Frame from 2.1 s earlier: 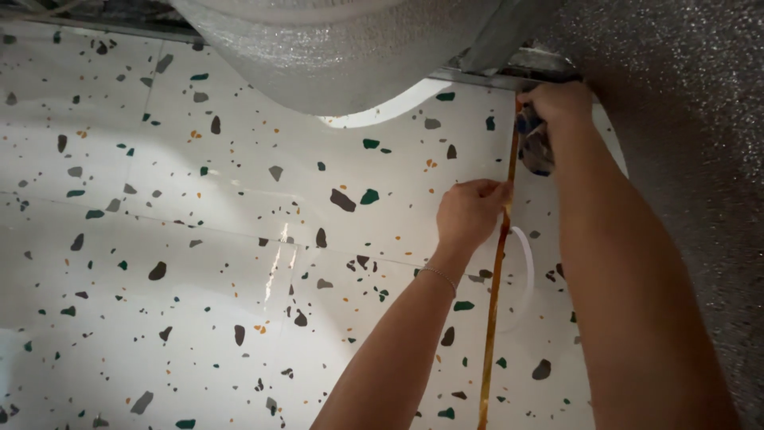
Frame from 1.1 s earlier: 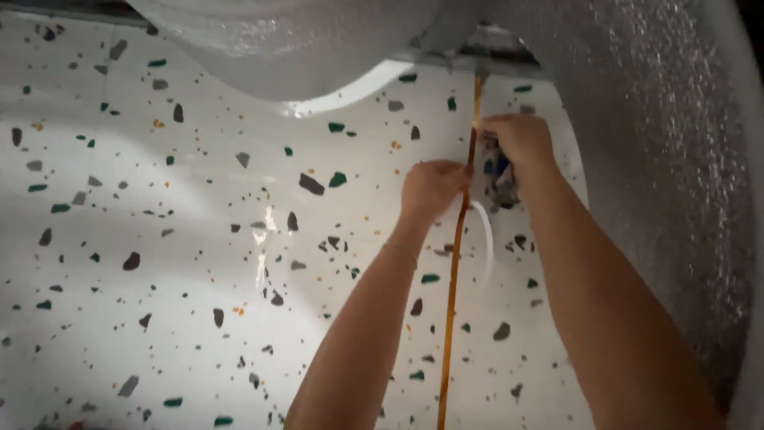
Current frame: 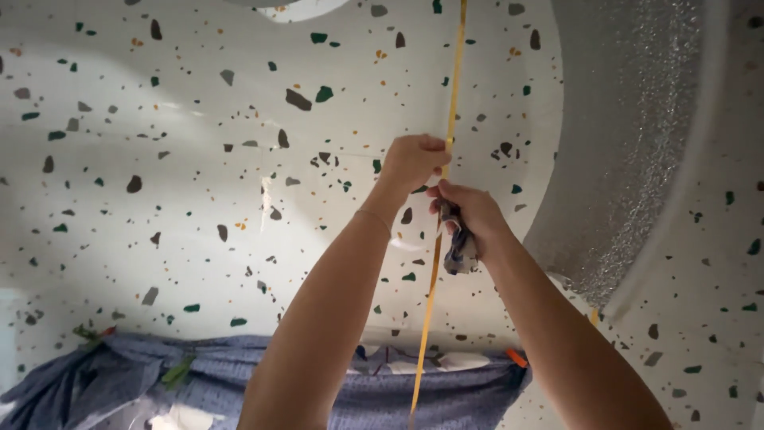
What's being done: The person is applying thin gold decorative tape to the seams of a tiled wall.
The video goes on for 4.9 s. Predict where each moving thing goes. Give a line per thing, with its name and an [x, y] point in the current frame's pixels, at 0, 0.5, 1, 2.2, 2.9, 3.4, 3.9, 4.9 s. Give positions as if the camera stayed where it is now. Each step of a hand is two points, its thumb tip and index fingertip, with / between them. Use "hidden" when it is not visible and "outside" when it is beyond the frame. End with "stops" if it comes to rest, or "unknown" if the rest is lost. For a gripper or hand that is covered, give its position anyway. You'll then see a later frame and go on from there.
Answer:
gold tape strip: [442, 209] [442, 219] [440, 217] [439, 226] [446, 232] [434, 238] [443, 239] [446, 239]
small patterned rag: [458, 245] [459, 253] [452, 256] [453, 260] [458, 273] [470, 267] [449, 156] [447, 168]
left hand: [447, 156]/[446, 152] [447, 178]/[440, 169] [441, 147]/[424, 114] [457, 147]/[427, 114] [447, 169]/[433, 153] [441, 194]/[438, 196] [445, 213]/[444, 218] [442, 217]/[444, 226]
right hand: [444, 181]/[432, 197] [447, 191]/[439, 207] [440, 197]/[435, 216] [442, 201]/[436, 219] [445, 212]/[439, 233] [451, 211]/[466, 224] [452, 137]/[449, 130] [446, 162]/[440, 162]

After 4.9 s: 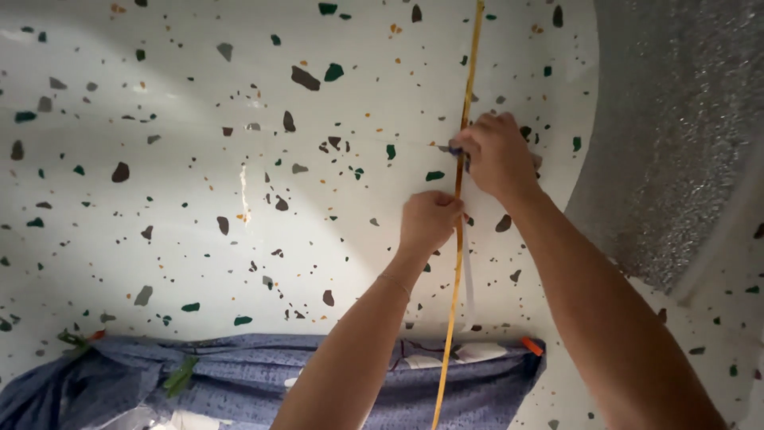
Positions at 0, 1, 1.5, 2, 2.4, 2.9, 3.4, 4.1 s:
gold tape strip: [460, 221] [448, 189] [465, 165] [455, 179] [452, 206] [449, 248] [463, 416] [463, 416]
small patterned rag: [463, 148] [461, 48] outside [468, 10] [459, 128] [507, 200] outside outside
left hand: [459, 199]/[460, 208] [448, 194]/[449, 203] [462, 192]/[460, 205] [458, 188]/[458, 196] [453, 191]/[454, 201] [448, 238]/[446, 241] outside outside
right hand: [462, 141]/[457, 142] [466, 43]/[458, 40] outside [479, 9]/[466, 5] [460, 120]/[454, 118] [518, 176]/[519, 173] outside outside

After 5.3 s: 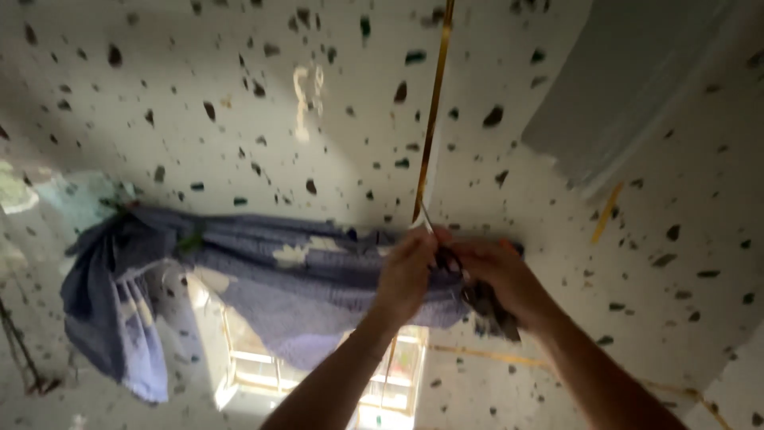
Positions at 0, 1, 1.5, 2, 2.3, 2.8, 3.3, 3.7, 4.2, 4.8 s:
gold tape strip: [423, 185] [428, 50] [428, 59] [427, 57] [428, 54] [433, 58] [433, 71] [425, 101] [423, 159] [365, 178]
small patterned rag: [489, 308] [558, 19] [572, 22] [556, 22] [555, 23] [559, 18] [558, 26] [562, 35] [454, 99] outside
small black-handled scissors: [437, 241] outside outside outside [487, 1] [490, 1] [490, 9] [495, 12] [387, 51] [376, 136]
left hand: [433, 242]/[447, 238] outside [436, 16]/[436, 22] [434, 17]/[434, 14] [434, 20]/[430, 16] [440, 18]/[436, 18] [441, 25]/[436, 22] [435, 43]/[434, 38] [345, 8]/[363, 13] [370, 70]/[382, 78]
right hand: [462, 258]/[446, 248] outside outside/[515, 14] outside/[488, 14] [501, 7]/[487, 11] [506, 5]/[491, 7] [505, 8]/[493, 15] [515, 13]/[492, 19] [407, 50]/[403, 50] outside

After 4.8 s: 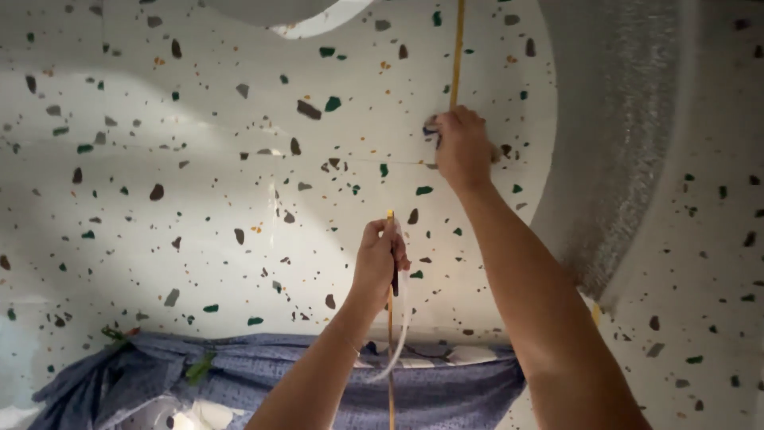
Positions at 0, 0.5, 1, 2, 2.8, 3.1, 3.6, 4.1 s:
gold tape strip: [390, 311] [386, 310] [393, 307] [391, 304] [388, 297] [386, 287] [386, 285] [386, 349]
small patterned rag: [439, 129] [427, 168] [433, 164] [453, 169] [444, 139] [451, 79] [458, 51] [426, 235]
small black-handled scissors: [395, 272] [385, 260] [396, 261] [392, 257] [390, 254] [391, 254] [391, 255] [384, 307]
left hand: [390, 221]/[398, 226] [377, 215]/[383, 221] [392, 216]/[400, 219] [401, 208]/[403, 214] [398, 204]/[401, 211] [398, 201]/[401, 206] [395, 198]/[399, 203] [387, 250]/[388, 250]
right hand: [445, 133]/[439, 124] [433, 167]/[424, 171] [442, 169]/[433, 167] [461, 167]/[450, 159] [449, 136]/[445, 132] [456, 81]/[449, 75] [465, 51]/[457, 47] [435, 221]/[425, 199]

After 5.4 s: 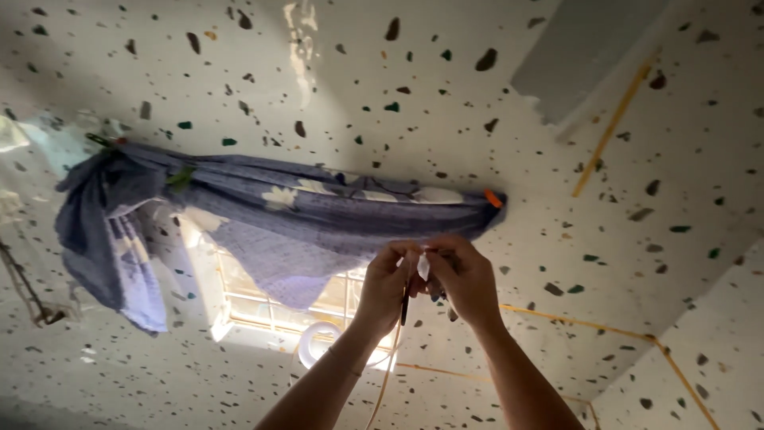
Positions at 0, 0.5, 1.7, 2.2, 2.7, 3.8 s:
gold tape strip: [395, 340] [429, 358] [313, 316] [269, 276] [239, 239] [217, 107]
small patterned rag: [439, 291] [466, 315] [329, 271] [291, 232] [258, 197] outside
small black-handled scissors: [405, 302] [435, 323] [302, 302] [220, 248] [212, 202] outside
left hand: [411, 253]/[419, 253] [438, 270]/[446, 278] [264, 248]/[298, 245] [200, 200]/[222, 200] [228, 156]/[236, 152] outside
right hand: [430, 257]/[427, 251] [455, 272]/[447, 270] [311, 235]/[306, 233] [285, 193]/[280, 190] [242, 153]/[247, 148] outside

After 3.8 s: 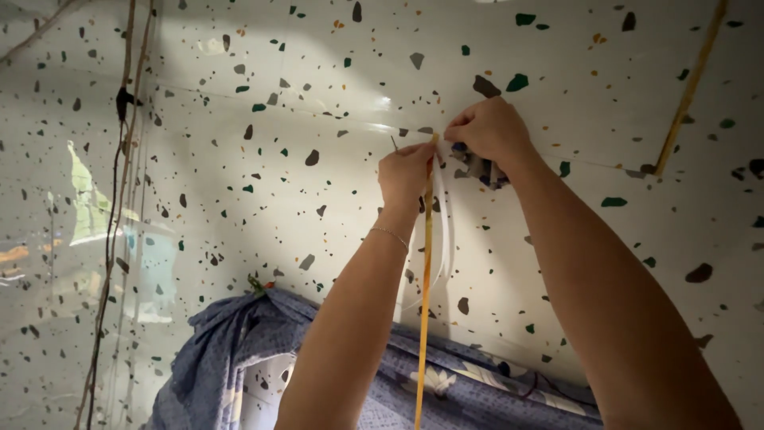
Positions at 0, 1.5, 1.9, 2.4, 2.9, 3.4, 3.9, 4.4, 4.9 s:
gold tape strip: [426, 281] [419, 279] [412, 282] [400, 287] [413, 287] [407, 291] [406, 299] [404, 305] [402, 307]
small patterned rag: [481, 167] [469, 174] [470, 178] [469, 177] [478, 182] [445, 159] [445, 147] [441, 160] [432, 183]
small black-handled scissors: [406, 173] [405, 209] [406, 217] [396, 220] [391, 244] hidden hidden hidden hidden
left hand: [431, 146]/[432, 149] [431, 177]/[437, 181] [425, 175]/[427, 174] [415, 176]/[418, 171] [422, 240]/[423, 238] [416, 247]/[419, 248] [414, 264]/[419, 268] [404, 307]/[408, 309] [403, 307]/[406, 309]
right hand: [448, 137]/[454, 132] [438, 143]/[455, 143] [437, 143]/[455, 146] [438, 147]/[454, 148] [444, 140]/[462, 142] [441, 146]/[440, 143] [441, 145]/[440, 144] [442, 154]/[439, 153] [429, 180]/[429, 182]

